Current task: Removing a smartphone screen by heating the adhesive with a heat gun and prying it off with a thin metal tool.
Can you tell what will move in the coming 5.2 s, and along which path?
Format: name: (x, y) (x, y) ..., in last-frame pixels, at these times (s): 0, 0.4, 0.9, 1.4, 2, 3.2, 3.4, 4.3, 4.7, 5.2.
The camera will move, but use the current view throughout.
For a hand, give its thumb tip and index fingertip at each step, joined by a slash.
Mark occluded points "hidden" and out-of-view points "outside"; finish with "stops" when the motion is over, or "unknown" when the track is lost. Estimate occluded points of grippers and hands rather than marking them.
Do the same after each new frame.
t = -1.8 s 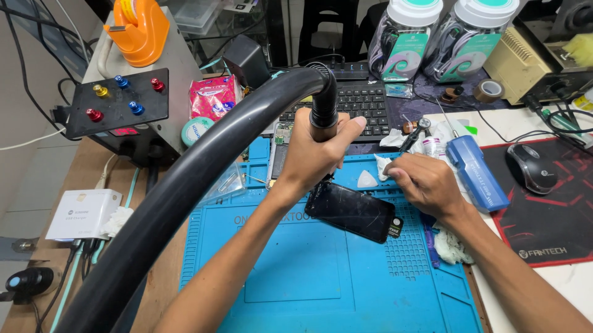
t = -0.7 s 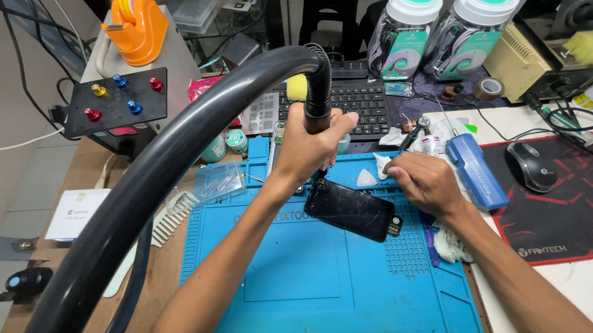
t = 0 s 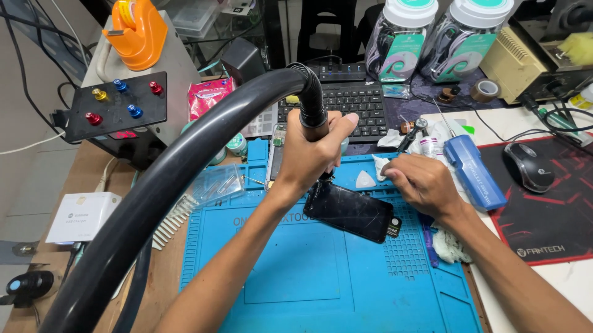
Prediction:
black hot air gun with hose: (316, 132) (321, 137) (326, 141) (327, 143) (326, 144) (325, 141) (321, 135) (315, 129) (318, 133) (324, 140)
left hand: (356, 122)/(330, 158) (363, 128)/(334, 164) (369, 132)/(340, 168) (373, 133)/(344, 169) (373, 133)/(348, 170) (365, 131)/(336, 164) (362, 129)/(333, 162) (351, 124)/(326, 155) (357, 126)/(331, 160) (369, 130)/(337, 165)

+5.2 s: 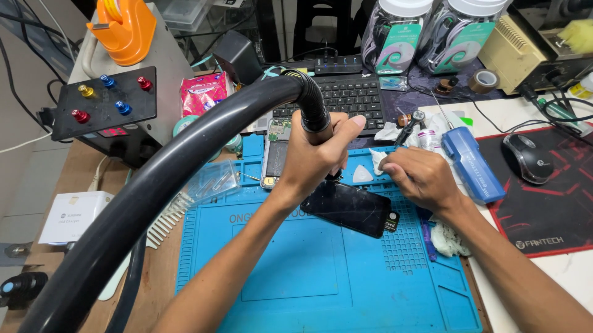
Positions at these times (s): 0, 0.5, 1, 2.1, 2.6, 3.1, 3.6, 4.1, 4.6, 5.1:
black hot air gun with hose: (319, 134) (321, 138) (320, 137) (324, 141) (317, 131) (292, 118) (232, 131) (11, 170) outside (24, 133)
left hand: (365, 123)/(332, 160) (368, 126)/(338, 162) (370, 126)/(342, 166) (375, 131)/(344, 169) (360, 119)/(330, 153) (325, 85)/(320, 143) (205, 99)/(262, 123) outside outside outside/(6, 148)
right hand: (383, 162)/(385, 171) (384, 162)/(384, 172) (385, 164)/(385, 173) (384, 163)/(386, 173) (385, 162)/(386, 171) (396, 179)/(385, 181) (330, 255)/(341, 239) (170, 307)/(158, 285) outside/(166, 308) outside/(192, 297)

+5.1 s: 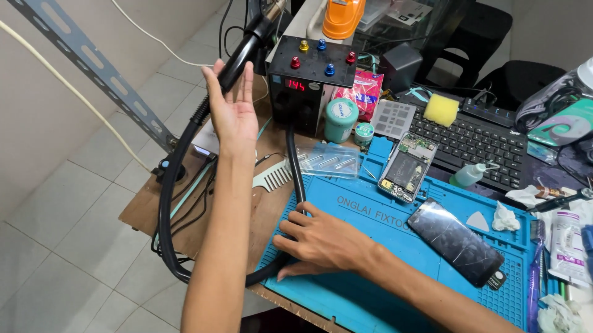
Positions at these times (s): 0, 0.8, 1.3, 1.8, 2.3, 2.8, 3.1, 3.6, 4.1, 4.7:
black hot air gun with hose: (241, 57) (256, 63) (255, 68) stops
cracked black phone screen: (455, 242) (455, 242) (455, 242) (455, 242) (453, 244) (469, 238) (469, 221) (463, 219) (465, 219) (471, 222)
thin metal pry tool with black label: (497, 279) (497, 279) (497, 279) (494, 279) (491, 278) (489, 276) (494, 260) (512, 235) (505, 217) (566, 253)
left hand: (204, 69)/(221, 62) (219, 97)/(246, 89) (264, 106)/(284, 103) (437, 193)/(425, 196) (433, 236)/(405, 204) (441, 219)/(433, 205) (471, 190)/(474, 189) (485, 184)/(490, 191) (469, 182)/(476, 188) (479, 196)/(486, 199)
right hand: (274, 281)/(289, 245) (287, 275)/(304, 245) (342, 260)/(340, 226) (435, 263)/(460, 205) (481, 289)/(496, 271) (480, 287)/(497, 279) (505, 276)/(513, 275) (497, 240)/(498, 227) (488, 232)/(486, 230) (502, 216)/(512, 214)

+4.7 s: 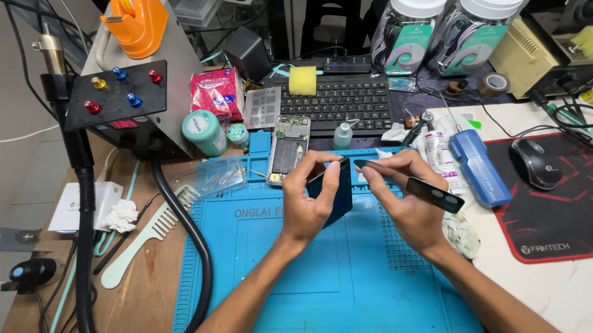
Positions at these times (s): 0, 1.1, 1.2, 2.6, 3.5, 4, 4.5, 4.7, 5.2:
thin metal pry tool with black label: (412, 187) (418, 180) (417, 183) (413, 190) (409, 192) (399, 189) (392, 191) (389, 191) (413, 172)
left hand: (334, 162)/(344, 161) (341, 163)/(349, 157) (339, 162)/(344, 150) (338, 158)/(351, 151) (337, 164)/(353, 155) (331, 158)/(349, 152) (325, 154)/(343, 150) (318, 151)/(335, 150) (335, 160)/(349, 159)
right hand: (364, 170)/(371, 164) (368, 173)/(374, 166) (371, 175)/(378, 167) (369, 171)/(374, 165) (367, 171)/(371, 166) (363, 169)/(365, 168) (357, 177)/(360, 177) (354, 181)/(356, 184) (369, 175)/(369, 180)

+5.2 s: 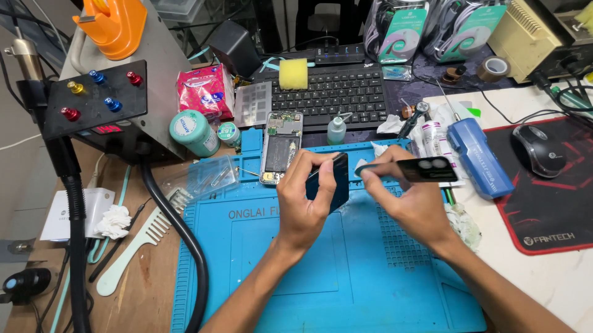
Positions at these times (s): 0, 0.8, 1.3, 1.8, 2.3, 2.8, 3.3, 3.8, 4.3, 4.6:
cracked black phone screen: (333, 185) (336, 186) (338, 187) (335, 188) (331, 189) (333, 209) (334, 222) (337, 229) (339, 236) (333, 207)
thin metal pry tool with black label: (406, 170) (412, 195) (410, 197) (405, 194) (406, 188) (407, 180) (406, 182) (403, 186) (397, 188) (416, 196)
left hand: (326, 159)/(341, 157) (334, 165)/(346, 163) (334, 165)/(350, 165) (326, 159)/(345, 162) (324, 156)/(343, 166) (323, 161)/(335, 172) (322, 168)/(335, 180) (327, 174)/(339, 188) (329, 177)/(339, 193) (318, 158)/(327, 172)
right hand: (363, 173)/(364, 178) (366, 170)/(372, 167) (364, 169)/(368, 168) (360, 170)/(361, 168) (356, 174)/(356, 170) (356, 190)/(358, 192) (355, 199)/(363, 203) (353, 203)/(361, 206) (354, 205)/(366, 202) (362, 190)/(371, 183)

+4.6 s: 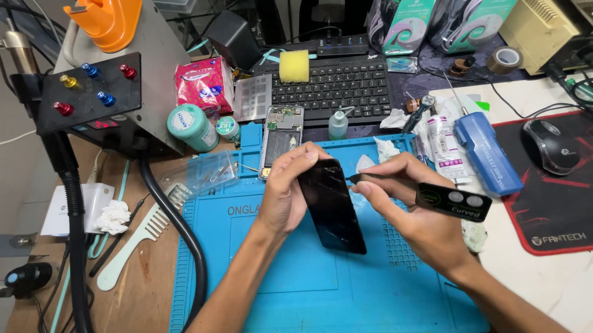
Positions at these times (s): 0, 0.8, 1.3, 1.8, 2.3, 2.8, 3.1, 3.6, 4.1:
cracked black phone screen: (332, 205) (336, 191) (339, 192) (335, 191) (331, 195) (335, 222) (337, 232) (338, 209) (334, 218)
thin metal pry tool with black label: (419, 194) (415, 199) (413, 204) (401, 204) (399, 195) (406, 179) (397, 182) (398, 169) (385, 167)
left hand: (316, 154)/(326, 168) (331, 164)/(344, 171) (332, 166)/(346, 173) (324, 160)/(345, 167) (319, 157)/(340, 170) (319, 164)/(332, 174) (324, 171)/(335, 186) (327, 158)/(338, 168) (335, 166)/(343, 179)
right hand: (362, 188)/(371, 180) (366, 176)/(370, 169) (366, 176)/(371, 170) (359, 172)/(364, 174) (353, 175)/(359, 175) (370, 192)/(369, 185) (367, 194)/(367, 193) (363, 174)/(360, 169) (355, 174)/(352, 171)

